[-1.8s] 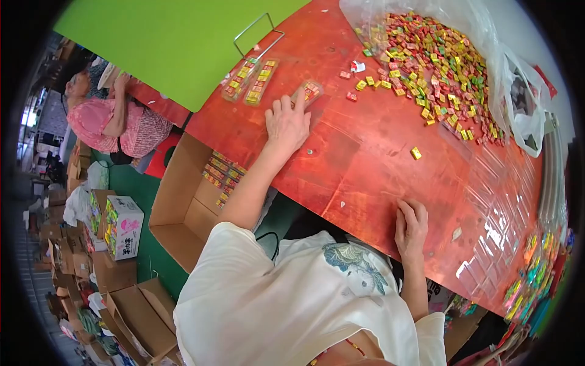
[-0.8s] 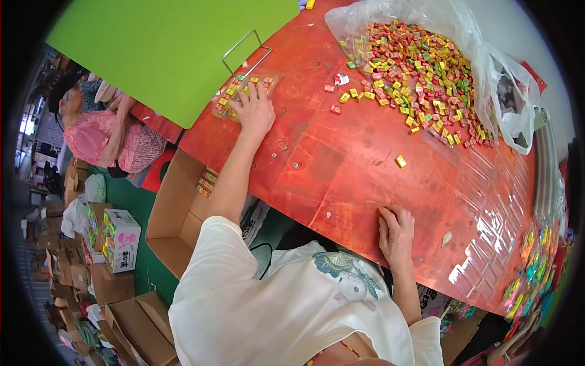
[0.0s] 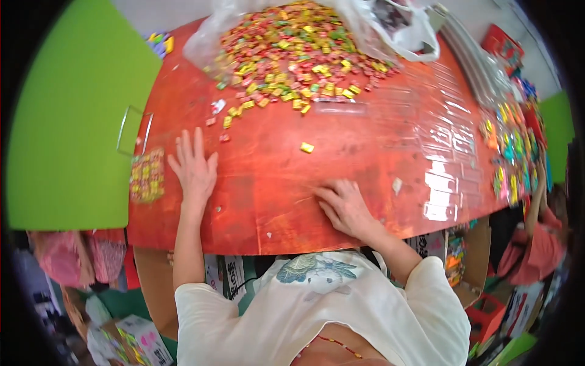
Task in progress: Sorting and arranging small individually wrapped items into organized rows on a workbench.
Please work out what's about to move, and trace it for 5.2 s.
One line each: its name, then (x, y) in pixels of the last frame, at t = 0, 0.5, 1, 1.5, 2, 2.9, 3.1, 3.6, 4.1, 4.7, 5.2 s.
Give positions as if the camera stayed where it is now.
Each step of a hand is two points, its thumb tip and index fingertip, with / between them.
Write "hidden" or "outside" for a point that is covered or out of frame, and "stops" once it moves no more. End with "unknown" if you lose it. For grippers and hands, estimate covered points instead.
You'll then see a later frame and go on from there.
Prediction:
clear plastic candy tray: (338, 107) (338, 111) (310, 159) (300, 177) stops
yellow wrapped candy: (307, 147) (307, 147) (304, 176) (305, 182) stops
yellow wrapped candy: hidden hidden hidden hidden hidden (285, 139) (285, 139) (293, 124) (295, 125) (298, 125) (286, 136)
left hand: (213, 155)/(197, 129) (309, 109)/(308, 83) (330, 122)/(335, 98) (270, 122)/(263, 98) (250, 147)/(244, 134) (263, 125)/(256, 123) (252, 147)/(245, 148) (268, 155)/(261, 139) (269, 148)/(263, 137) (282, 145)/(275, 136) (284, 145)/(275, 127)
right hand: (324, 203)/(319, 191) (342, 130)/(344, 114) (322, 185)/(317, 170) (304, 133)/(298, 120) (295, 147)/(296, 141) (300, 136)/(299, 129) (293, 140)/(290, 133) (294, 127)/(295, 121) (281, 134)/(285, 130) (303, 127)/(305, 122) (298, 110)/(297, 103)

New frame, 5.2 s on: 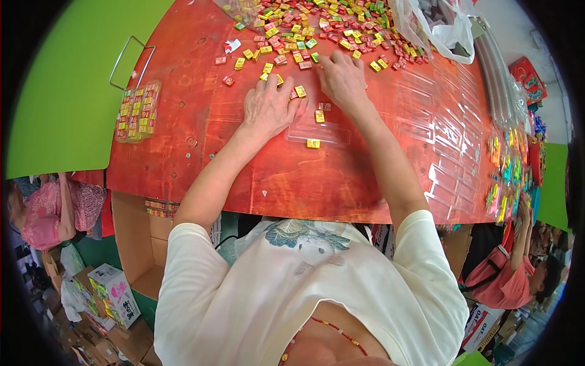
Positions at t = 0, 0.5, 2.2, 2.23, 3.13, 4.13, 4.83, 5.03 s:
clear plastic candy tray: (317, 134) (317, 134) (317, 134) (317, 134) (317, 134) (322, 150) (314, 144) (312, 142)
yellow wrapped candy: (300, 91) (298, 93) (297, 94) (297, 94) (309, 99) (314, 140) stops
red wrapped candy: (292, 94) hidden (289, 95) (289, 95) hidden hidden (306, 134) (306, 137)
red wrapped candy: hidden (305, 87) (303, 89) (303, 89) (317, 97) (322, 142) (322, 141) hidden
red wrapped candy: hidden hidden (311, 86) (311, 86) (326, 97) (331, 143) (330, 144) hidden
left hand: (296, 100)/(290, 80) (297, 101)/(289, 81) (286, 102)/(281, 84) (288, 102)/(282, 84) (302, 104)/(303, 93) (303, 146)/(313, 126) (289, 144)/(294, 116) (289, 141)/(293, 115)
right hand: (318, 68)/(319, 61) (310, 90)/(314, 85) (329, 93)/(337, 90) (327, 91)/(335, 88) (326, 106)/(327, 93) (334, 152)/(331, 130) (339, 148)/(340, 139) (314, 148)/(312, 132)

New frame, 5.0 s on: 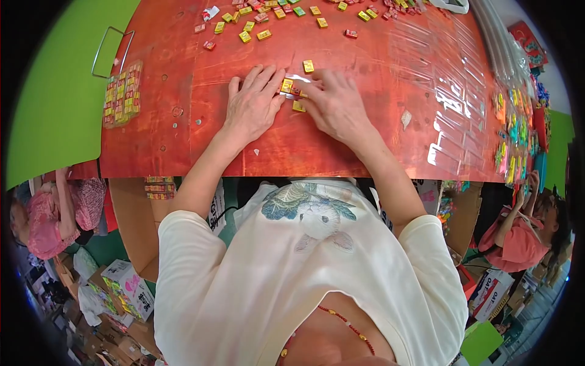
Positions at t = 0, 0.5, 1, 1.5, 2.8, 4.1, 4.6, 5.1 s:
clear plastic candy tray: (301, 90) (301, 90) (296, 89) (202, 107) (196, 102) stops
clear plastic candy tray: hidden hidden hidden hidden (334, 77) (323, 79) stops
yellow wrapped candy: (299, 106) (299, 106) (299, 106) (294, 57) (300, 41) (300, 41) (293, 50) (285, 60)
left hand: (280, 97)/(280, 71) (290, 97)/(288, 64) (269, 105)/(278, 80) (202, 130)/(189, 110) (292, 53)/(294, 28) (268, 57)/(259, 51) (262, 46)/(258, 39) (271, 71)/(267, 47)
right hand: (307, 101)/(302, 84) (316, 101)/(311, 83) (348, 111)/(347, 96) (284, 70)/(292, 38) (311, 106)/(317, 74) (320, 47)/(318, 36) (294, 54)/(302, 50) (322, 61)/(325, 51)

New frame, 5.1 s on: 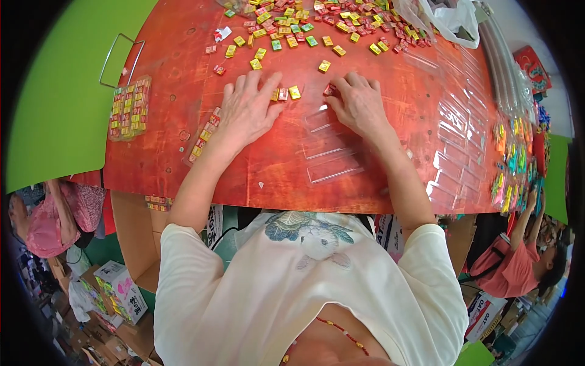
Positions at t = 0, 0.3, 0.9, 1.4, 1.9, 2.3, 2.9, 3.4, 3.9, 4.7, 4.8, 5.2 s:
green wrapped candy: (312, 41) (312, 41) (312, 41) (312, 41) (308, 62) (308, 75) (306, 74) (309, 78) (347, 107) (351, 103) stops
left hand: (280, 102)/(277, 77) (292, 103)/(294, 82) (300, 97)/(300, 79) (305, 92)/(304, 75) (298, 87)/(298, 71) (300, 84)/(304, 68) (273, 105)/(262, 72) (283, 90)/(282, 79) (320, 117)/(318, 107) (326, 134)/(320, 95) (327, 132)/(317, 91) (314, 114)/(294, 80)
right hand: (331, 95)/(335, 85) (319, 92)/(324, 86) (315, 90)/(313, 79) (323, 61)/(328, 57) (316, 75)/(313, 65) (327, 77)/(327, 68) (316, 81)/(313, 56) (303, 83)/(298, 72) (344, 113)/(339, 99) (357, 110)/(353, 97) (363, 106)/(360, 93) (362, 106)/(359, 97)

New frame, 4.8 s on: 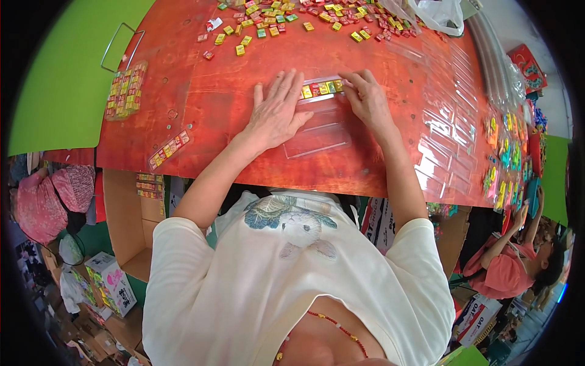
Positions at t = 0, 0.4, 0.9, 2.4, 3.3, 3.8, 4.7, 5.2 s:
clear plastic candy tray: (315, 90) (314, 89) (311, 88) (290, 76) (304, 70) (303, 72) (271, 73) (170, 148)
green wrapped candy: (331, 87) (331, 85) (330, 81) hidden (320, 68) (308, 67) (283, 65) (179, 138)
left hand: (308, 114)/(298, 75) (295, 97)/(277, 65) (293, 98)/(284, 69) (275, 87)/(271, 71) (296, 84)/(301, 50) (302, 82)/(297, 48) (272, 85)/(257, 70) (178, 158)/(162, 138)
right hand: (343, 89)/(340, 77) (343, 89)/(339, 80) (341, 87)/(339, 75) (290, 68)/(290, 60) (330, 59)/(327, 53) (310, 69)/(307, 61) (342, 69)/(340, 59) (343, 70)/(339, 61)

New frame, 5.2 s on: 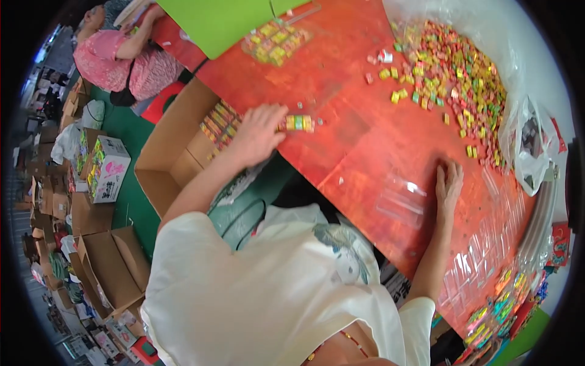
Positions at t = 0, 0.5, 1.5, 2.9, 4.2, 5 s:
clear plastic candy tray: (285, 124) (306, 85) (320, 63) stops
clear plastic candy tray: (399, 210) (399, 210) (415, 174) (401, 188) stops
green wrapped candy: (299, 123) (319, 78) (338, 55) stops
green wrapped candy: (416, 97) (416, 97) (416, 97) (424, 127) (422, 135) (416, 138)
left hand: (282, 136)/(283, 110) (311, 97)/(304, 76) (385, 88)/(385, 62) (384, 116)/(391, 107) (397, 116)/(405, 104) (404, 138)/(408, 128)
right hand: (442, 168)/(444, 159) (439, 171)/(441, 163) (411, 161)/(428, 147) (410, 139)/(419, 140) (428, 139)/(429, 133) (425, 153)/(430, 144)

